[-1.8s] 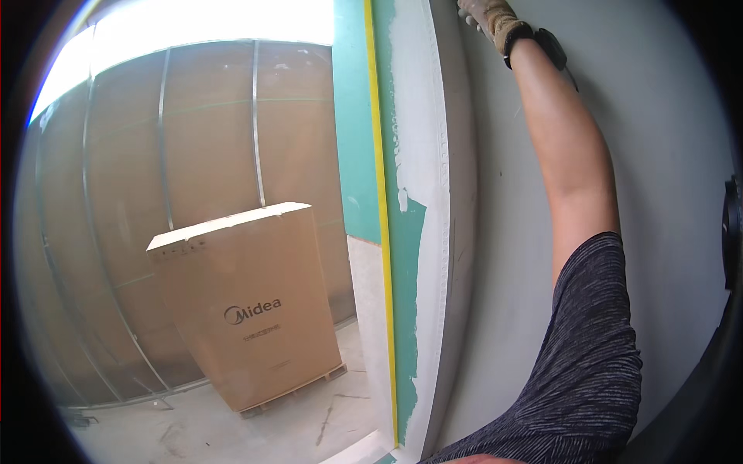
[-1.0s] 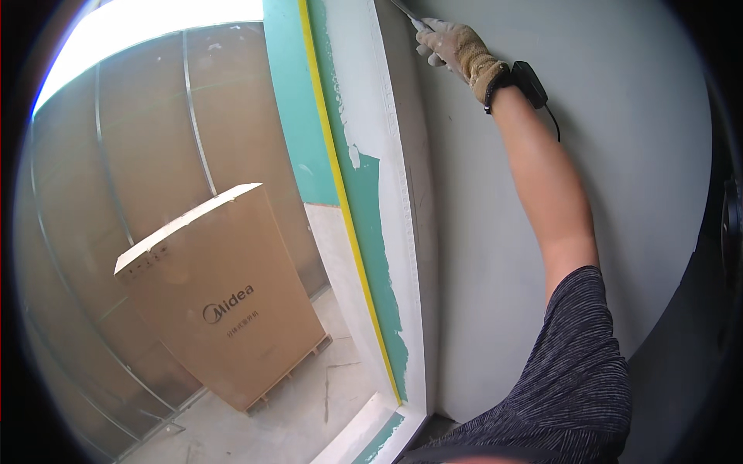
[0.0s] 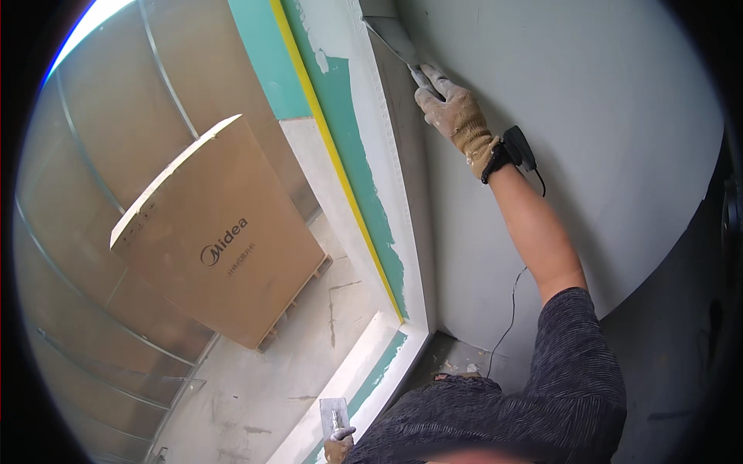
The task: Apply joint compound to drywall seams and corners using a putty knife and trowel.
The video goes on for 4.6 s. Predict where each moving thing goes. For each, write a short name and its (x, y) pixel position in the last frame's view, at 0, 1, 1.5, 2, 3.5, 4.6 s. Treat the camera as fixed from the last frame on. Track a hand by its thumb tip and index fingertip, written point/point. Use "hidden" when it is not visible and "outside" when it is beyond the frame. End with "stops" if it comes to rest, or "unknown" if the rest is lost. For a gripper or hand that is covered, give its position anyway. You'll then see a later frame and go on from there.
metal putty knife: (401, 49) (407, 176) (408, 219) (416, 233) (332, 241) (365, 354)
rectangular steel trowel: (336, 422) (335, 431) (334, 431) (319, 403) (381, 276) (391, 345)
left hand: (353, 435)/(352, 432) (351, 446)/(353, 443) (347, 448)/(350, 444) (329, 414)/(333, 410) (357, 271)/(355, 276) (341, 364)/(342, 375)
right hand: (422, 92)/(421, 77) (422, 218)/(427, 200) (421, 246)/(423, 239) (431, 263)/(434, 247) (392, 259)/(386, 274) (386, 345)/(371, 327)

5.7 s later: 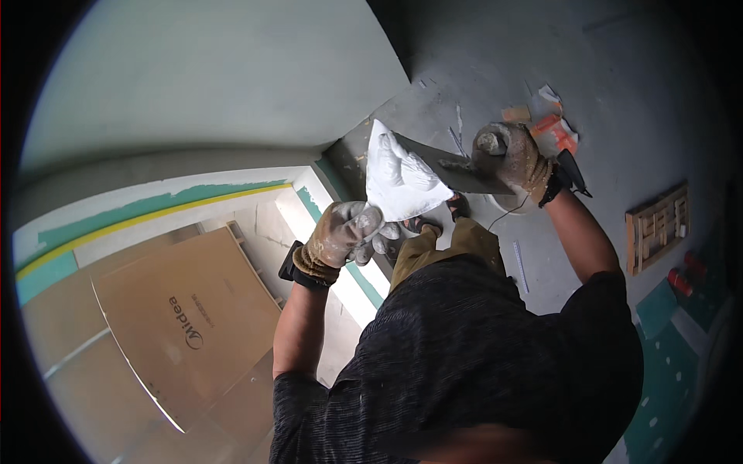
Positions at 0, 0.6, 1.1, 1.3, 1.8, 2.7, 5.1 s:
metal putty knife: (397, 186) (381, 167) (414, 148) (430, 147) (429, 146) (439, 169) (341, 260)
rectangular steel trowel: (455, 169) (531, 230) (493, 197) (491, 177) (486, 161) (526, 216) (308, 141)
left hand: (374, 212)/(377, 231) (376, 183)/(383, 205) (418, 165)/(428, 182) (432, 161)/(441, 178) (431, 157)/(440, 176) (442, 178)/(429, 199) (351, 282)/(342, 275)
right hand: (474, 156)/(478, 142) (540, 220)/(535, 227) (499, 200)/(498, 198) (495, 179)/(494, 181) (492, 171)/(487, 169) (539, 212)/(530, 202) (306, 119)/(286, 154)

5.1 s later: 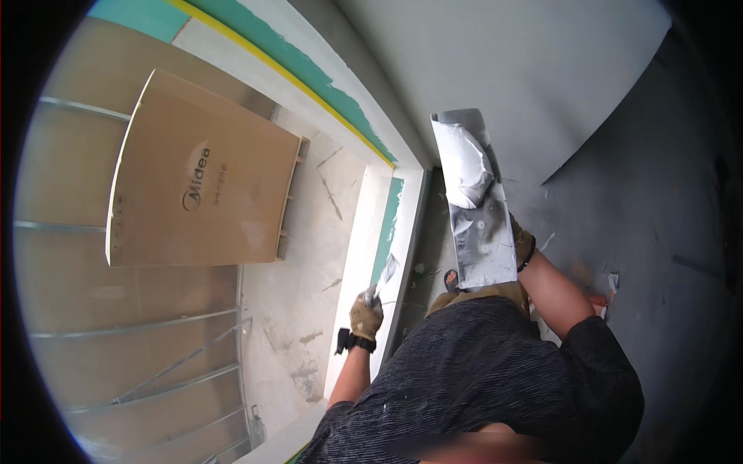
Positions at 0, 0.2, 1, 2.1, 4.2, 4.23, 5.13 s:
metal putty knife: (384, 276) (374, 337) (400, 353) (392, 356) (413, 343) (414, 343) (425, 329)
rectangular steel trowel: (476, 200) (438, 135) (329, 46) (349, 84) (407, 137) (407, 136) (414, 153)
left hand: (376, 298)/(374, 287) (379, 340)/(375, 332) (390, 359)/(388, 359) (395, 378)/(391, 374) (411, 357)/(407, 359) (412, 358)/(409, 360) (422, 335)/(417, 343)
right hand: (488, 185)/(455, 192) (447, 143)/(421, 132) (359, 53)/(360, 45) (376, 96)/(378, 89) (415, 144)/(417, 139) (414, 143)/(416, 138) (421, 161)/(423, 158)

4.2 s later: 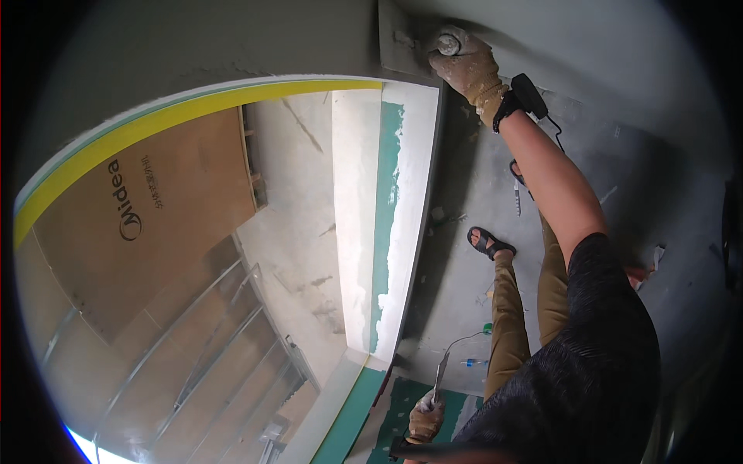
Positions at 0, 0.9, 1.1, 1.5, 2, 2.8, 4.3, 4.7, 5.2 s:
metal putty knife: (441, 371) (454, 350) (451, 337) (444, 275) (470, 260) (441, 249) (451, 290) (454, 278) (438, 257)
rectangular steel trowel: (409, 42) (422, 60) (414, 110) (533, 145) (484, 227) (520, 232) (435, 133) (508, 190) (512, 203)
left hand: (439, 398)/(436, 392) (451, 370)/(445, 370) (453, 356)/(447, 353) (447, 303)/(464, 305) (458, 295)/(465, 300) (411, 257)/(420, 239) (469, 305)/(475, 314) (466, 297)/(473, 303) (456, 274)/(460, 274)
right hand: (430, 58)/(431, 43) (438, 74)/(440, 67) (435, 110)/(433, 99) (517, 165)/(515, 143) (504, 239)/(488, 218) (519, 230)/(508, 222) (457, 127)/(449, 118) (516, 197)/(510, 193) (518, 202)/(506, 197)

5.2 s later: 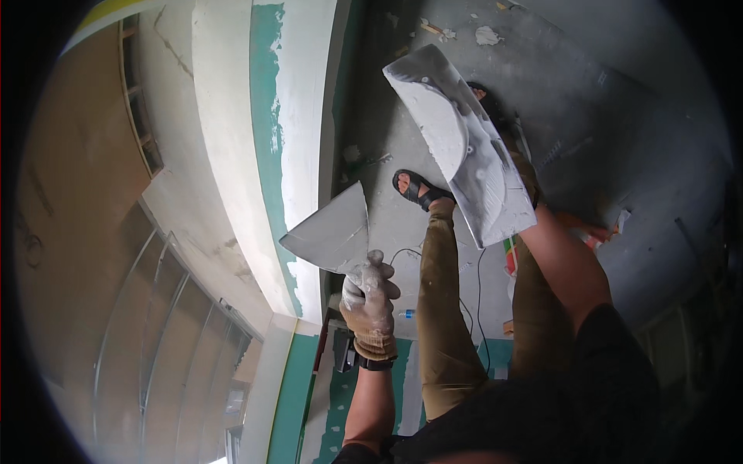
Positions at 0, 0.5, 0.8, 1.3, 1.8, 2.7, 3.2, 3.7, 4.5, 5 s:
metal putty knife: (338, 237) (342, 223) (358, 241) (437, 244) (322, 240) (305, 182) (350, 103) outside outside outside
rectangular steel trowel: (461, 145) (452, 179) (466, 160) (459, 120) (459, 183) (413, 192) (358, 178) (354, 259) (369, 258) (341, 291)
left hand: (368, 266)/(376, 260) (373, 260)/(356, 247) (373, 284)/(384, 270) (416, 294)/(433, 296) (357, 307)/(360, 269) (356, 230)/(372, 203) (365, 215)/(374, 193) (359, 287)/(372, 273) (369, 290)/(385, 272) (355, 320)/(357, 305)
right hand: (471, 144)/(450, 135) (459, 173)/(425, 189) (486, 166)/(454, 175) (455, 152)/(442, 149) (474, 193)/(481, 168) (400, 255)/(389, 220) (460, 152)/(442, 132) outside outside outside

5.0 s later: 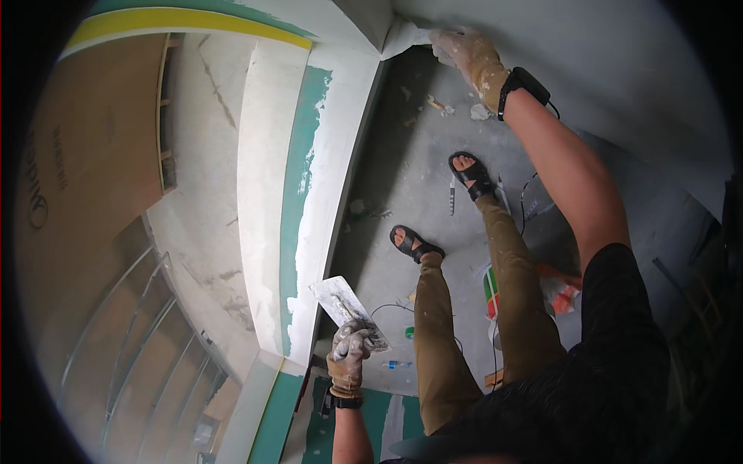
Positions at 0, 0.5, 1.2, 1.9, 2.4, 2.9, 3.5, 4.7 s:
metal putty knife: (403, 37) (404, 16) outside hidden hidden hidden hidden hidden
rectangular steel trowel: (348, 313) (351, 365) (361, 386) (355, 379) (352, 367) (343, 386) (335, 375) outside
left hand: (359, 338)/(360, 328) (364, 379)/(361, 371) (369, 394)/(370, 389) (363, 388)/(366, 386) (359, 377)/(370, 370) (354, 396)/(361, 382) (347, 383)/(355, 377) unknown
right hand: (437, 31)/(435, 41) (443, 22)/(445, 19) outside unknown

